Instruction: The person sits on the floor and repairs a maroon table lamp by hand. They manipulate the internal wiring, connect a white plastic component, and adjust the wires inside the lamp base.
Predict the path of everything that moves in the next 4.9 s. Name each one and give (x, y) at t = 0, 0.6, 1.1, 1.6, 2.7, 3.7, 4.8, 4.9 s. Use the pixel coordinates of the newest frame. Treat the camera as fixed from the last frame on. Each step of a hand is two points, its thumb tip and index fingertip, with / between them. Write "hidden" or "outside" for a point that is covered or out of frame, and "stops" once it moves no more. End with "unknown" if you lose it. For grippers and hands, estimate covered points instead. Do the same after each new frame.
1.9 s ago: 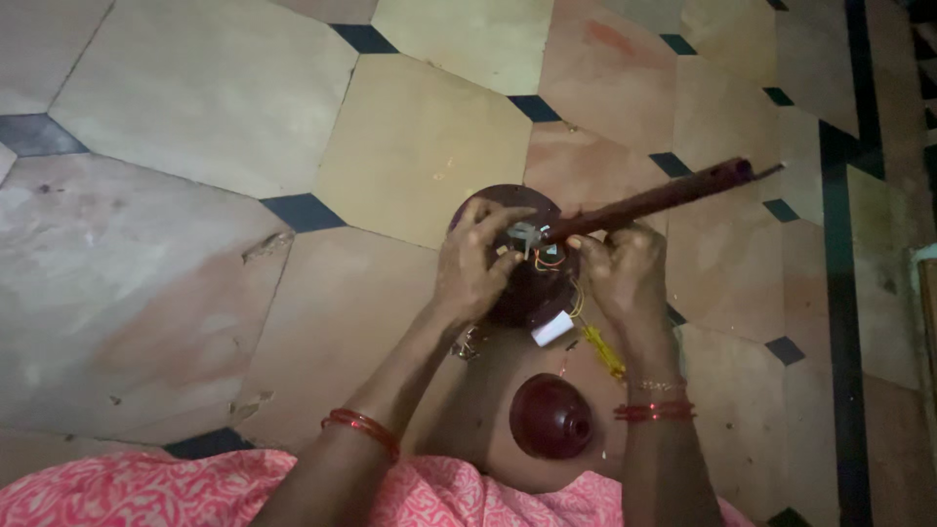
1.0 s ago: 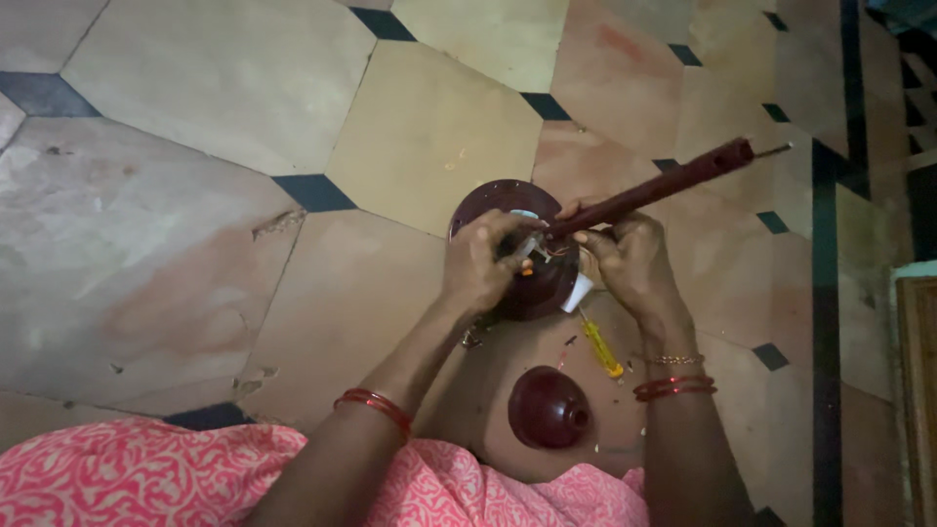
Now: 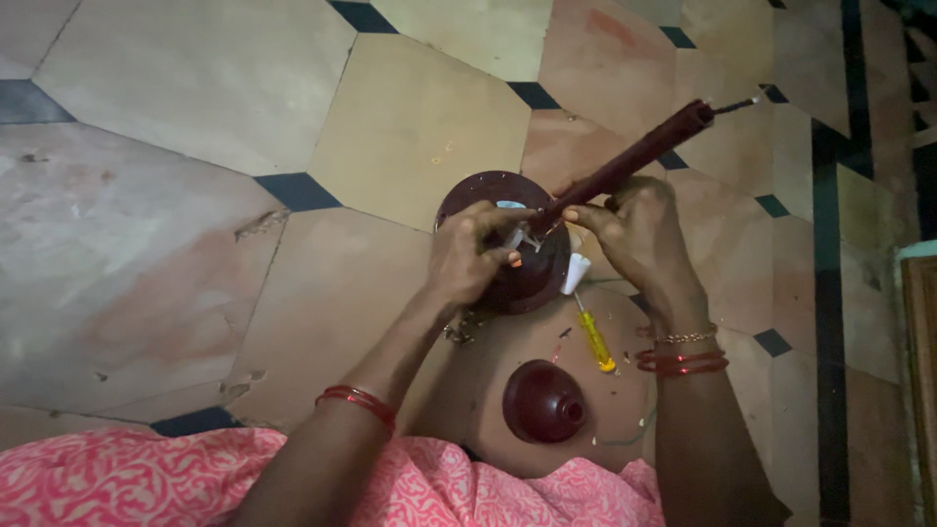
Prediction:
maroon metal pipe with wires: (624, 165) (601, 169) (589, 161) (584, 168) (586, 187) (607, 177) (439, 101) (440, 102)
left hand: (514, 261)/(531, 210) (514, 265)/(524, 208) (482, 195)/(493, 197) (515, 232)/(519, 232) (527, 243)/(531, 211) (538, 245)/(536, 214) (507, 216)/(497, 159) (508, 214)/(499, 160)
right hand: (570, 216)/(564, 198) (560, 217)/(551, 196) (563, 256)/(560, 237) (546, 284)/(546, 268) (554, 262)/(552, 245) (567, 242)/(565, 230) (552, 241)/(546, 223) (551, 240)/(542, 222)

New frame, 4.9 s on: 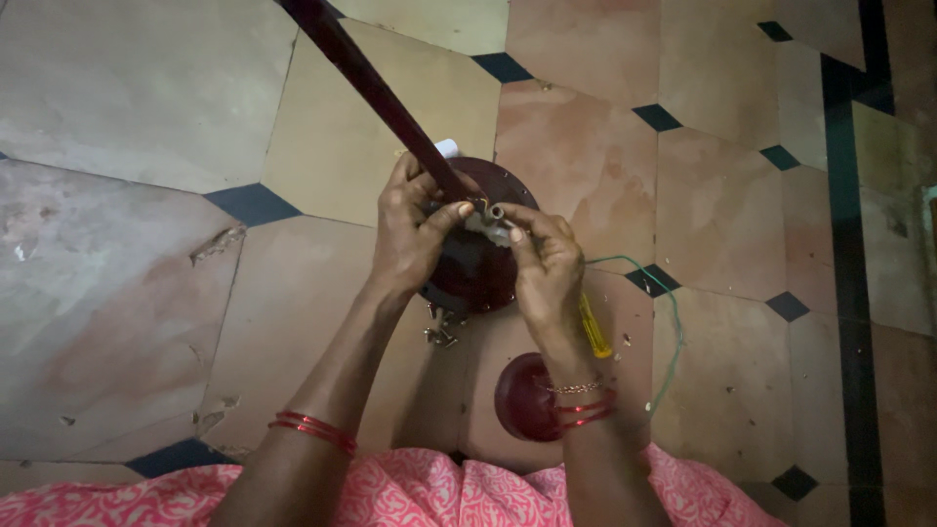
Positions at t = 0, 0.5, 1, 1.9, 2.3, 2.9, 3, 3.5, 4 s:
maroon metal pipe with wires: (375, 95) (385, 99) (399, 143) (536, 146) (542, 151) (538, 134) (550, 135) (572, 159) (578, 155)
left hand: (465, 207)/(449, 150) (476, 214)/(465, 165) (485, 226)/(483, 198) (490, 221)/(492, 192) (491, 226)/(499, 197) (491, 237)/(491, 198) (493, 235)/(487, 200) (490, 231)/(491, 201) (497, 240)/(490, 207)
right hand: (516, 229)/(504, 211) (509, 231)/(504, 215) (511, 230)/(507, 213) (512, 227)/(509, 211) (511, 228)/(508, 212) (498, 206)/(512, 172) (506, 191)/(508, 183) (518, 186)/(518, 183) (519, 197)/(530, 186)

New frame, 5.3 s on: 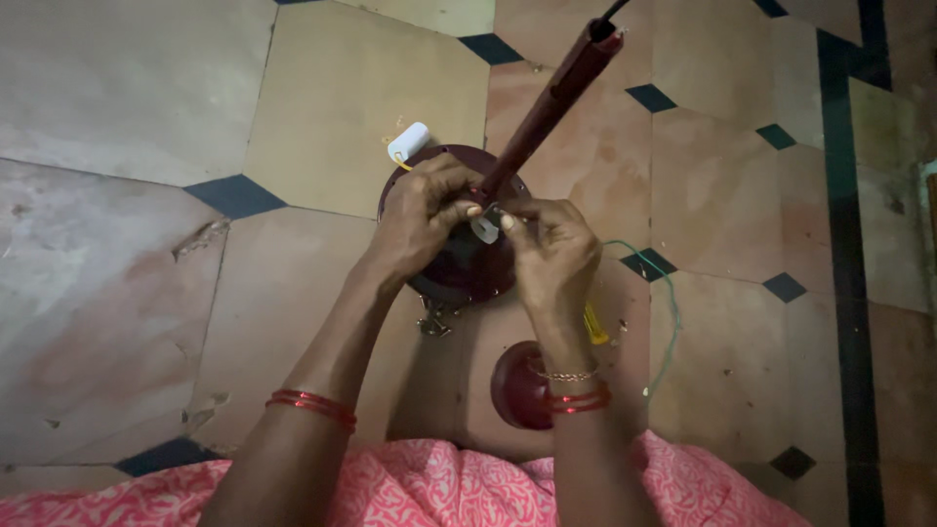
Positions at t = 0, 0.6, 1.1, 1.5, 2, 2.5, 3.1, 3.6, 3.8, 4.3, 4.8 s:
maroon metal pipe with wires: (545, 114) (557, 118) (530, 116) (546, 148) (411, 80) (314, 87) (311, 118) (310, 149) (320, 154) (305, 132) (337, 80)
small metal bolt: (501, 212) hidden hidden hidden (576, 244) hidden hidden hidden (495, 228) hidden hidden
left hand: (478, 213)/(482, 184) (480, 214)/(485, 182) (472, 209)/(473, 187) (484, 223)/(486, 187) (474, 194)/(460, 169) (443, 178)/(446, 155) (435, 176)/(439, 156) (397, 183)/(400, 180) (413, 194)/(422, 178) (399, 177)/(417, 165) (448, 193)/(451, 172)
right hand: (504, 220)/(515, 209) (508, 214)/(516, 209) (504, 209)/(507, 199) (511, 203)/(511, 204) (593, 216)/(578, 216) (510, 205)/(510, 199) (508, 243)/(544, 217) (470, 267)/(477, 240) (495, 247)/(496, 232) (505, 236)/(511, 221) (506, 235)/(507, 216)

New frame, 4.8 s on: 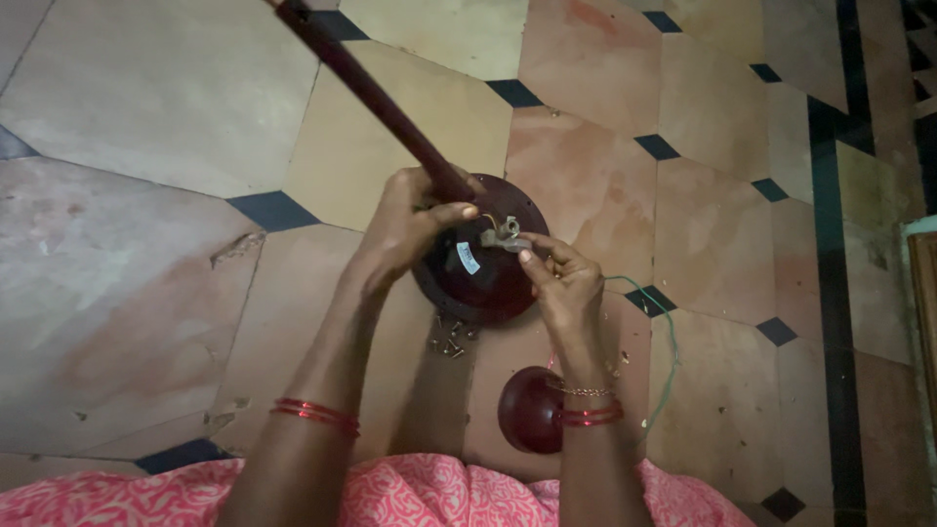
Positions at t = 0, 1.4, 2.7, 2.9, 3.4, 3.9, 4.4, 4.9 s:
maroon metal pipe with wires: (378, 102) (615, 188) (673, 209) (594, 233) (421, 194) (399, 220) (408, 244) (420, 252)
round maroon base housing: (479, 249) (475, 254) (470, 265) (470, 262) (483, 264) stops
white cylindrical capacitor: hidden (395, 191) (418, 209) (418, 209) (418, 209) (550, 170) (547, 278) (520, 275)
left hand: (471, 212)/(476, 193) (458, 247)/(465, 191) (518, 262)/(505, 200) (539, 265)/(521, 203) (503, 230)/(503, 224) (508, 246)/(494, 250) (491, 232)/(486, 231) (480, 264)/(477, 238)
right hand: (521, 255)/(523, 237) (557, 205)/(560, 196) (611, 180)/(628, 212) (523, 253)/(532, 235) (545, 211)/(544, 182) (555, 180)/(558, 193) (553, 288)/(553, 261) (530, 283)/(535, 272)

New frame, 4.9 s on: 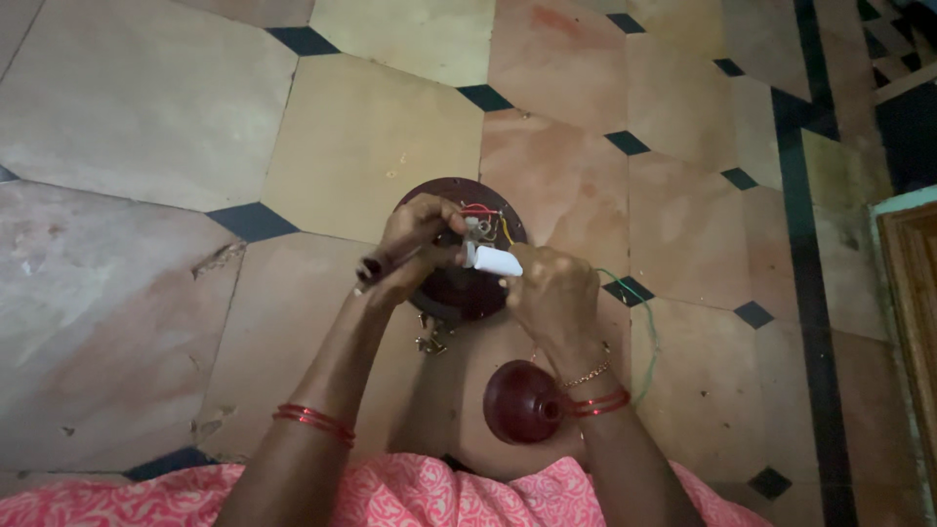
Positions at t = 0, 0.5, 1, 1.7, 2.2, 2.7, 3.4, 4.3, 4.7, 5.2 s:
maroon metal pipe with wires: (403, 247) (387, 257) (391, 264) (387, 267) (376, 269) (370, 264) (381, 265) (382, 251) (415, 276) (450, 297)
round maroon base housing: (460, 250) (460, 250) (460, 250) (463, 251) (459, 249) (460, 250) (467, 251) (475, 252) (480, 254) (473, 264)
white cylindrical capacitor: (496, 261) (488, 260) (485, 261) (484, 254) (477, 254) (472, 256) (468, 248) (478, 252) (485, 254) (487, 262)
left hand: (460, 256)/(456, 231) (461, 263)/(456, 227) (460, 265)/(455, 233) (456, 256)/(446, 213) (453, 254)/(447, 213) (453, 256)/(448, 211) (459, 256)/(449, 211) (459, 250)/(452, 216) (475, 254)/(476, 235) (474, 245)/(476, 241)
right hand: (509, 271)/(512, 260) (496, 280)/(508, 250) (491, 280)/(501, 260) (488, 269)/(501, 257) (472, 270)/(495, 258) (470, 274)/(488, 250) (461, 260)/(475, 247) (474, 262)/(497, 252) (484, 268)/(495, 251) (481, 277)/(495, 261)

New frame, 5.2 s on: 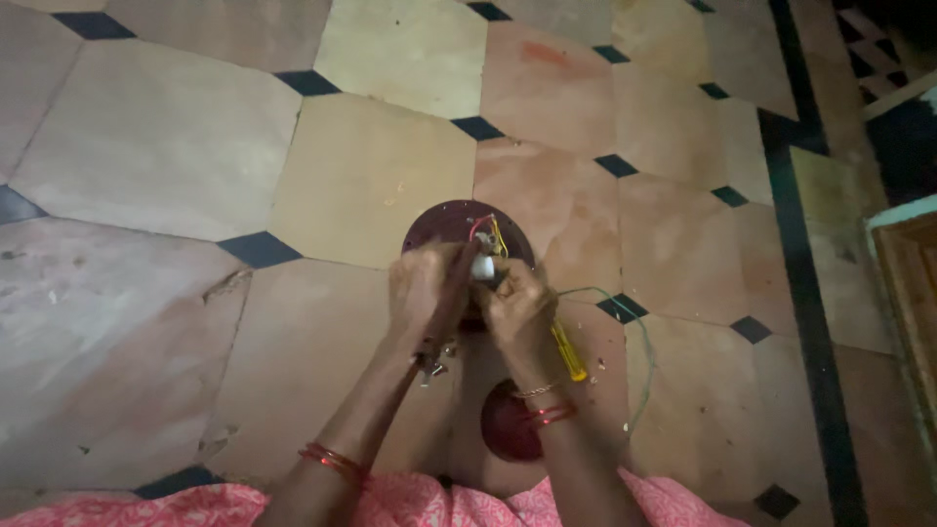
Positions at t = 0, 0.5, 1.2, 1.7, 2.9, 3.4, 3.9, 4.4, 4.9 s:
maroon metal pipe with wires: (448, 302) (453, 309) (612, 224) (602, 217) (577, 193) (563, 196) (565, 193) (554, 196) (563, 193)
round maroon base housing: (468, 268) (466, 277) (456, 261) (455, 256) (447, 263) stops
white cylindrical capacitor: (483, 268) (493, 287) (488, 261) stops
left hand: (470, 251)/(473, 247) (490, 272)/(487, 269) (475, 272)/(474, 244) (481, 256)/(473, 237) (473, 261)/(479, 240) stops
right hand: (477, 283)/(491, 267) (509, 299)/(478, 251) (590, 220)/(579, 229) (578, 216)/(574, 226) (520, 222)/(531, 223) (499, 225)/(511, 222) (503, 226)/(514, 221) (503, 194)/(507, 210) (515, 188)/(520, 210)

